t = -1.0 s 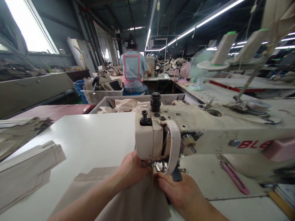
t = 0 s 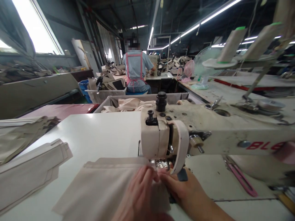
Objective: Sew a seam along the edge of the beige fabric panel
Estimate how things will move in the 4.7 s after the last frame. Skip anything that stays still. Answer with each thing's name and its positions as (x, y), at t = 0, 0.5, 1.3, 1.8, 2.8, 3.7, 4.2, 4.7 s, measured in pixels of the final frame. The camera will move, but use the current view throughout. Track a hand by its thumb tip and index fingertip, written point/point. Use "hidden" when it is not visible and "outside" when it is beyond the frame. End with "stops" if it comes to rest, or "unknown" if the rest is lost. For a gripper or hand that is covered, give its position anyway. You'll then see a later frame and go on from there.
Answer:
beige fabric panel: (113, 190) (110, 196) (109, 196) (108, 196) (109, 198) (111, 199) (111, 197) (114, 179)
left hand: (157, 194)/(155, 177) (159, 202)/(157, 208) (164, 216)/(169, 197) (160, 196)/(168, 199) (162, 216)/(167, 211) (165, 215)/(168, 215) (157, 202)/(160, 202) (148, 167)/(148, 172)

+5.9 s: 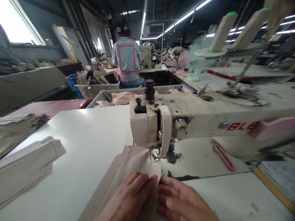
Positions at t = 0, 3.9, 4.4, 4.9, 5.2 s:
beige fabric panel: (124, 184) (111, 180) (111, 177) stops
left hand: (150, 195)/(157, 176) (137, 189)/(152, 177) (151, 166)/(158, 163) (154, 166)/(156, 168) (155, 163)/(155, 165)
right hand: (164, 202)/(155, 180) (158, 199)/(151, 181) (155, 171)/(153, 174) (159, 166)/(155, 170) (156, 166)/(154, 168)

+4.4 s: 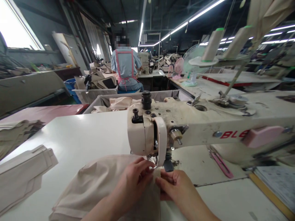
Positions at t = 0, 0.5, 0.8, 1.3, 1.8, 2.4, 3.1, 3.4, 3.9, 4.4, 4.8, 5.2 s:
beige fabric panel: (107, 188) (107, 186) (108, 186) (107, 186) (106, 182) (103, 184) (100, 177) (100, 177) (97, 183) (96, 174) (95, 176) (89, 176)
left hand: (150, 174)/(156, 171) (152, 174)/(154, 176) (153, 171)/(153, 173) (152, 170)/(152, 172) (145, 168)/(145, 173) (145, 164)/(147, 167) (143, 155)/(144, 157) (146, 194)/(151, 182) unknown
right hand: (153, 180)/(151, 183) (157, 174)/(153, 178) (155, 174)/(152, 176) (155, 174)/(153, 179) (158, 197)/(148, 175) (157, 187)/(146, 172) (159, 182)/(147, 172) (162, 186)/(153, 185) (156, 210)/(147, 193) (160, 193)/(147, 174) (162, 194)/(149, 175) (161, 189)/(150, 176)

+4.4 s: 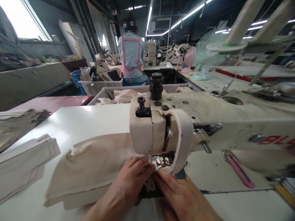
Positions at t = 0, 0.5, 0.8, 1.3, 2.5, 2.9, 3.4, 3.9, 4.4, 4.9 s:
beige fabric panel: (96, 169) (95, 171) (88, 171) (94, 168) (96, 170) stops
left hand: (152, 176)/(158, 169) (150, 173)/(159, 175) (150, 168)/(153, 173) (152, 172)/(158, 177) (151, 169)/(156, 174) (151, 167)/(155, 172) stops
right hand: (165, 196)/(150, 174) (167, 196)/(153, 175) (166, 191)/(155, 176) (167, 187)/(155, 175) (175, 188)/(155, 171) (173, 189)/(153, 167) (173, 188)/(152, 166) (172, 189)/(154, 168) (172, 189)/(153, 164) (173, 188)/(156, 172)

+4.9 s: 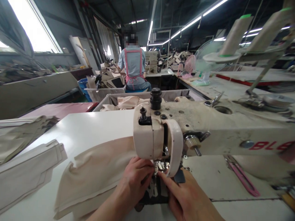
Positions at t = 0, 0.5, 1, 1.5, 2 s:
right hand: (175, 195)/(157, 179) (176, 196)/(156, 176) (175, 195)/(155, 173) (179, 197)/(157, 176) (175, 196)/(156, 173)

